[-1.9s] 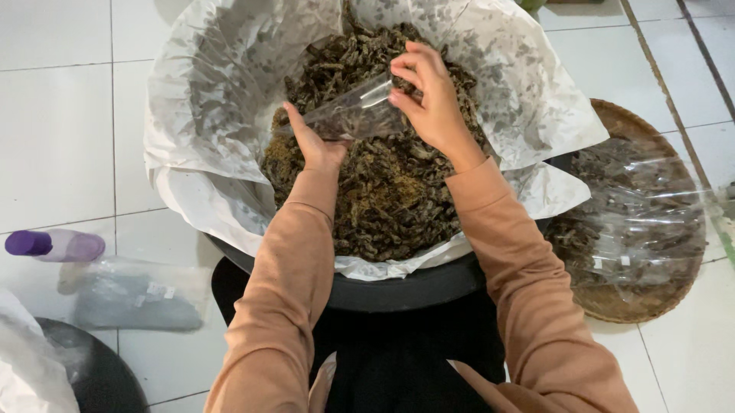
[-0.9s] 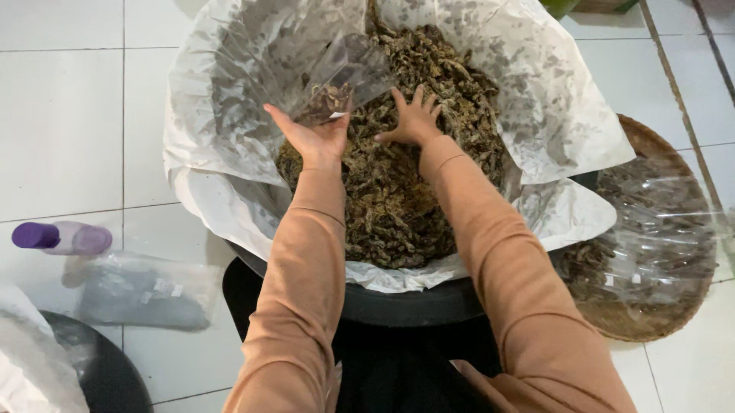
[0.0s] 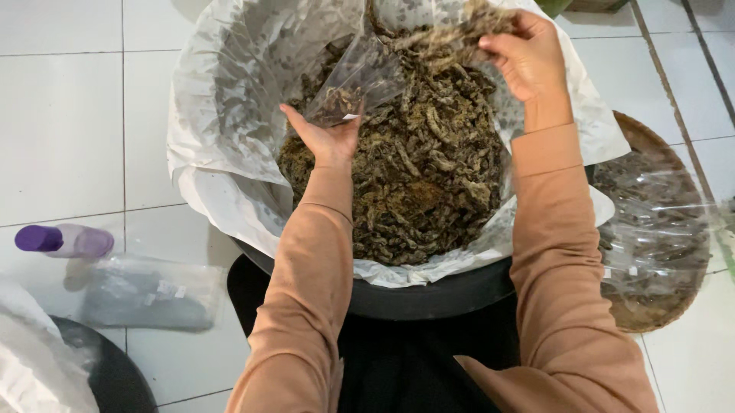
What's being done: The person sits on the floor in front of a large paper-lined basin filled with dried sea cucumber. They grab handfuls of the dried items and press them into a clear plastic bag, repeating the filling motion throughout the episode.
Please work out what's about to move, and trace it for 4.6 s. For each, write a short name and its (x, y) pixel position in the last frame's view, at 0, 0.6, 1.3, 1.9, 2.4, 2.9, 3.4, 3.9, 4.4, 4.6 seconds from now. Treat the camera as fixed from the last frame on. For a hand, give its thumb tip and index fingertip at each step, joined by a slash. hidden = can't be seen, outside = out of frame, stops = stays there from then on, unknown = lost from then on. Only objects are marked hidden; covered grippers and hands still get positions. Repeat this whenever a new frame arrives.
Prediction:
clear plastic bag: (358, 83) (362, 81) (364, 71) (349, 89) (333, 92) (338, 89) (322, 79) (346, 86) (306, 81) (322, 87)
handful of dried sea cucumber: (459, 31) (419, 27) (415, 29) (363, 95) (349, 96) (349, 95) (331, 87) hidden hidden hidden
left hand: (280, 107)/(313, 87) (281, 105)/(312, 84) (289, 89)/(329, 73) (296, 89)/(321, 73) (292, 80)/(313, 68) (277, 87)/(296, 75) (279, 81)/(289, 72) (327, 83)/(335, 75) (269, 86)/(290, 67) (282, 83)/(304, 66)
right hand: (484, 39)/(488, 23) (421, 41)/(427, 21) (425, 36)/(429, 32) (388, 96)/(384, 87) (378, 110)/(380, 99) (381, 103)/(385, 85) (372, 129)/(366, 113) (394, 97)/(398, 63) (363, 109)/(364, 96) (373, 105)/(378, 92)

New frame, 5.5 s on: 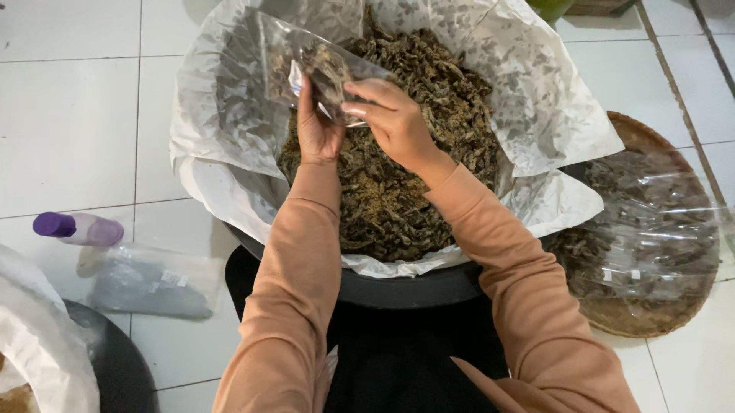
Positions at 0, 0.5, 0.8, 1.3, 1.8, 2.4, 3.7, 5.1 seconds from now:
clear plastic bag: (318, 69) (356, 94) (531, 97) (630, 189) (624, 189) hidden hidden hidden
clear plastic bag: hidden hidden hidden hidden hidden (326, 35) (470, 69) (313, 109)
left hand: (300, 80)/(315, 67) (352, 96)/(376, 91) (433, 193)/(442, 153) (167, 269)/(154, 260) (186, 288)/(187, 271) (296, 45)/(294, 59) (448, 135)/(445, 87) (250, 122)/(278, 122)
right hand: (361, 107)/(348, 98) (378, 146)/(373, 96) (530, 163)/(563, 112) (585, 172)/(593, 158) (654, 148)/(656, 137) (414, 89)/(407, 76) (456, 74)/(477, 34) (339, 75)/(335, 60)

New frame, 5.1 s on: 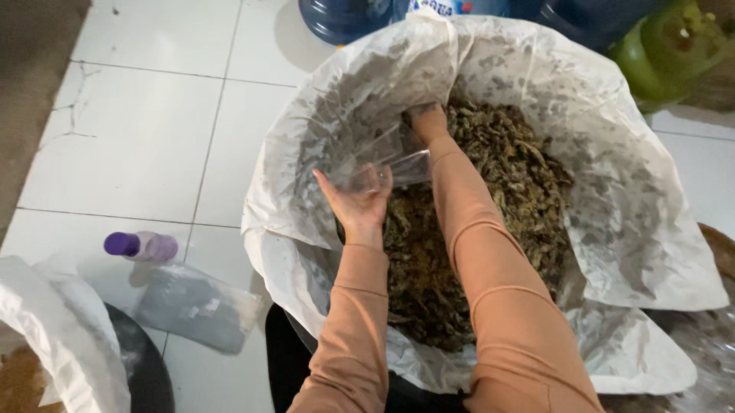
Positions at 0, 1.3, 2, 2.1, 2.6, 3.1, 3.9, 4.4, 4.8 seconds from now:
clear plastic bag: (379, 163) (413, 154) (414, 148) (404, 156) (414, 154) (407, 158) (406, 128) (380, 139) (373, 144)
handful of dried sea cucumber: hidden (512, 107) (483, 101) (454, 115) (447, 144) (395, 158) (387, 119) (369, 148) (372, 151)
left hand: (317, 171)/(341, 165) (347, 167)/(379, 169) (353, 162)/(385, 165) (350, 164)/(390, 153) (354, 156)/(392, 130) (358, 151)/(393, 129) (338, 138)/(359, 107) (328, 138)/(346, 119) (326, 146)/(346, 127)
right hand: (409, 125)/(408, 110) (502, 108)/(530, 80) (447, 120)/(489, 94) (429, 137)/(462, 108) (457, 163)/(458, 146) (440, 164)/(475, 121) (437, 207)/(445, 159) (451, 134)/(442, 110) (401, 186)/(391, 169)

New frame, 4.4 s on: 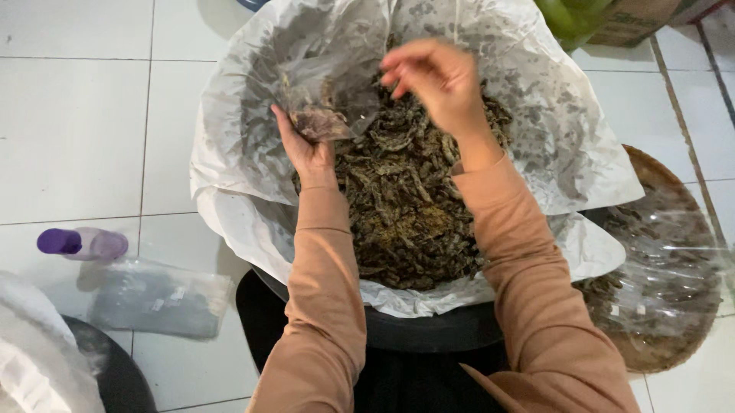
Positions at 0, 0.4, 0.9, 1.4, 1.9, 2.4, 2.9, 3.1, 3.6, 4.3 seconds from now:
clear plastic bag: (325, 101) (319, 107) (332, 108) (344, 121) (341, 101) (348, 102) (349, 104) (348, 100) (341, 100) (379, 105)
handful of dried sea cucumber: (316, 112) (319, 113) (329, 121) hidden hidden hidden hidden hidden hidden hidden
handful of dried sea cucumber: hidden hidden (423, 69) (391, 132) (358, 105) (360, 102) (357, 105) (354, 100) (345, 101) (379, 107)
left hand: (272, 106)/(287, 85) (271, 113)/(289, 92) (300, 107)/(308, 97) (300, 115)/(320, 104) (303, 109)/(320, 89) (307, 110)/(327, 91) (310, 113)/(329, 94) (304, 112)/(322, 93) (300, 113)/(320, 94) (333, 108)/(360, 94)
right hand: (392, 78)/(379, 53) (355, 151)/(343, 136) (420, 85)/(441, 60) (373, 146)/(398, 127) (380, 121)/(371, 87) (385, 107)/(388, 96) (388, 90)/(383, 76) (392, 91)/(395, 74) (396, 127)/(375, 118) (415, 139)/(409, 126)

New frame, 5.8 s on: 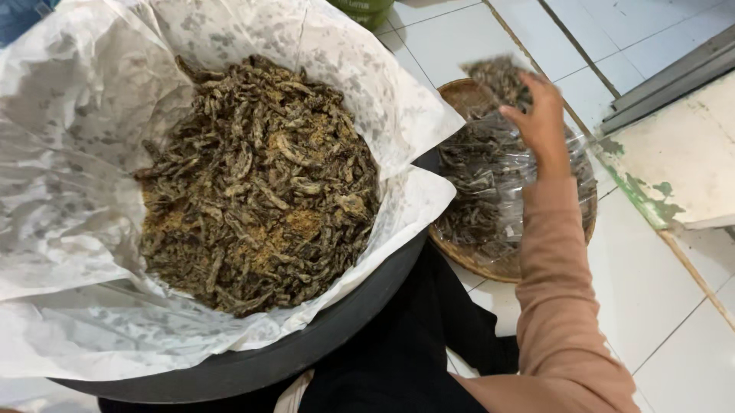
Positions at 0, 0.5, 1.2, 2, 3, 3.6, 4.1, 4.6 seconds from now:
clear plastic bag: (501, 86) (507, 124) hidden hidden hidden hidden hidden hidden
clear plastic bag: hidden hidden (110, 106) (193, 119) (121, 160) (159, 150) (176, 140) (226, 137)
left hand: (36, 334)/outside (113, 405)/(100, 412) (58, 86)/(76, 118) (221, 139)/(178, 103) (24, 173)/(26, 188) (80, 175)/(102, 172) (107, 176)/(137, 156) (179, 157)/(217, 145)
right hand: (500, 111)/(521, 72) (488, 110)/(495, 100) (203, 124)/(192, 114) (247, 149)/(211, 119) (214, 150)/(208, 129) (239, 220)/(242, 174) (253, 151)/(255, 137) (223, 100)/(237, 83)

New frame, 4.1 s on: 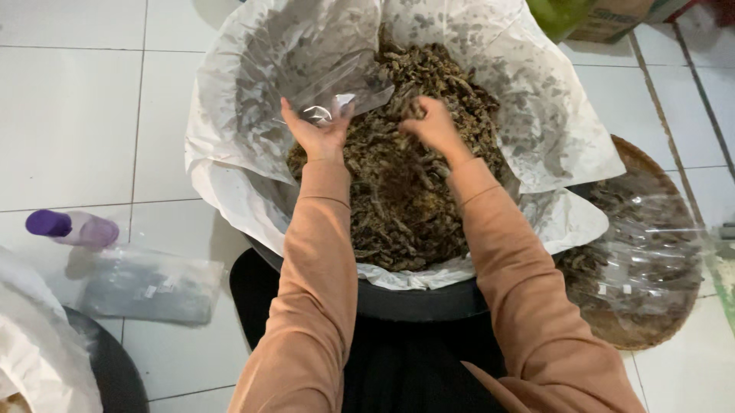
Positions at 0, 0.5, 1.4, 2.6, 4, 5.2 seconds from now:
clear plastic bag: (339, 92) (376, 105) (345, 85) (369, 96) (341, 101) (309, 84)
handful of dried sea cucumber: hidden hidden hidden (486, 75) (320, 103) (303, 96)
left hand: (281, 100)/(299, 92) (337, 107)/(361, 108) (289, 105)/(318, 92) (315, 108)/(346, 98) (271, 85)/(303, 63) (256, 87)/(277, 71)
right hand: (397, 125)/(403, 114) (426, 74)/(442, 64) (355, 202)/(365, 157) (487, 60)/(497, 67) (396, 109)/(400, 107) (369, 95)/(362, 92)

